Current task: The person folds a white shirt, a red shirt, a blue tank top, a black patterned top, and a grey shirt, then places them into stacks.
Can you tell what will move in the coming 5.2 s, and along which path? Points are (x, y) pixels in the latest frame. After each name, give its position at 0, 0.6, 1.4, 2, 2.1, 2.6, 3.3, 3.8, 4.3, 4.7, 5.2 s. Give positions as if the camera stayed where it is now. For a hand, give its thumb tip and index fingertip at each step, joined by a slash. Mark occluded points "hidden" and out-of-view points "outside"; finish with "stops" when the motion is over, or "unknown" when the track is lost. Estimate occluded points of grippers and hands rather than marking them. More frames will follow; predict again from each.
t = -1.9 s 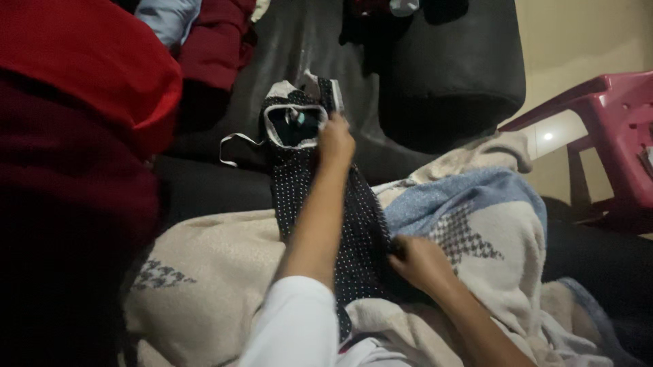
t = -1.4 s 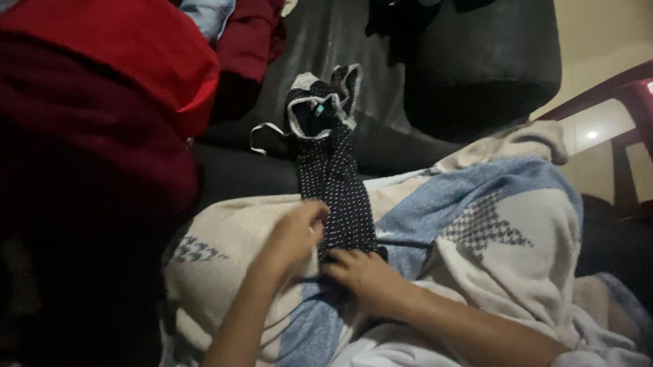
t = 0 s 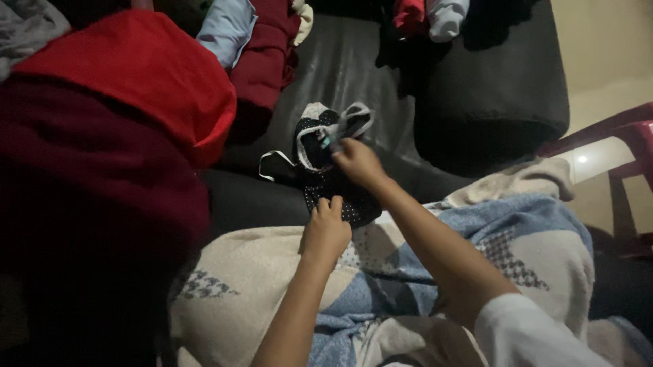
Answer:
black polka-dot top with white trim: (335, 173) (320, 163) (324, 145) (325, 135) (327, 135) (305, 122) (217, 2) (196, 24) stops
grey dotted shirt: (26, 29) (26, 29) (26, 29) (26, 29) (26, 29) (26, 29) (26, 29) (26, 29) (26, 29) (27, 52) (378, 220)
left hand: (340, 220)/(339, 200) (331, 190)/(330, 190) (335, 186)/(323, 158) (341, 162)/(322, 158) (345, 161)/(323, 167) (300, 141)/(275, 127) (283, 137)/(279, 123) (291, 142)/(278, 125) (229, 231)/(214, 197) (186, 237)/(171, 199) (346, 205)/(349, 192)
right hand: (336, 154)/(342, 143) (304, 139)/(305, 129) (330, 170)/(331, 158) (344, 126)/(347, 107) (345, 131)/(346, 114) (320, 151)/(329, 126) (224, 45)/(244, 24) (295, 138)/(301, 117) (214, 180)/(204, 153) (113, 99)/(111, 76) (411, 226)/(407, 216)

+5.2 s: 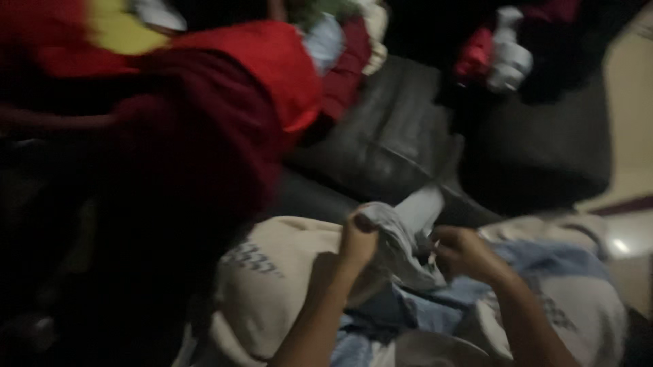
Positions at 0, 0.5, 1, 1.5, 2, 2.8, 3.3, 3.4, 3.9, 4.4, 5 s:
grey dotted shirt: (403, 236) (402, 186) (376, 184) (377, 194) (440, 211) (378, 165) (396, 173) (397, 173) (408, 161) (401, 150) (400, 155)
left hand: (378, 216)/(383, 206) (325, 156)/(337, 140) (400, 254)/(413, 232) (415, 262)/(414, 245) (334, 190)/(342, 191) (434, 271)/(435, 250) (344, 233)/(330, 206) (342, 230)/(332, 211) (395, 257)/(405, 220) (397, 212)/(386, 192) (390, 202)/(394, 184)
right hand: (434, 246)/(430, 238) (525, 183)/(526, 190) (494, 156)/(486, 160) (451, 255)/(439, 240) (574, 200)/(566, 196) (481, 46)/(488, 41) (425, 260)/(420, 249) (421, 268)/(416, 243) (447, 250)/(446, 243) (397, 236)/(399, 206) (410, 189)/(409, 191)

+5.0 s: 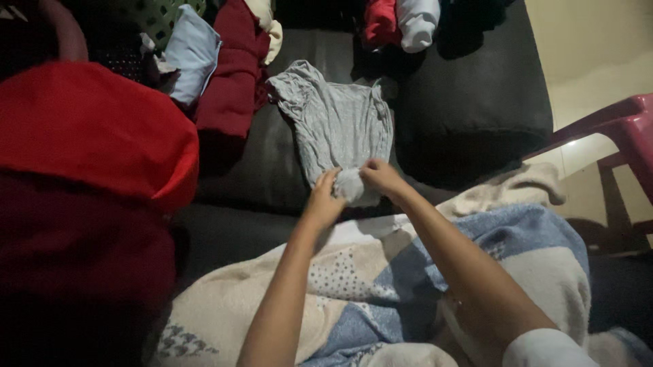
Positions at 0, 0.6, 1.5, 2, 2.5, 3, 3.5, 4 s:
grey dotted shirt: (342, 138) (336, 143) (337, 152) (331, 155) (328, 157) (331, 148) (332, 158) (280, 134)
left hand: (339, 196)/(340, 174) (349, 193)/(347, 173) (339, 166)/(337, 172) (336, 172)/(332, 173) (339, 167)/(335, 164) (338, 154)/(330, 145) (314, 150)/(314, 135) (286, 170)/(268, 148)
right hand: (361, 172)/(361, 174) (356, 186)/(357, 176) (355, 194)/(350, 167) (345, 171)/(347, 164) (346, 173)/(341, 165) (341, 167)/(343, 147) (332, 151)/(332, 156) (294, 130)/(289, 132)

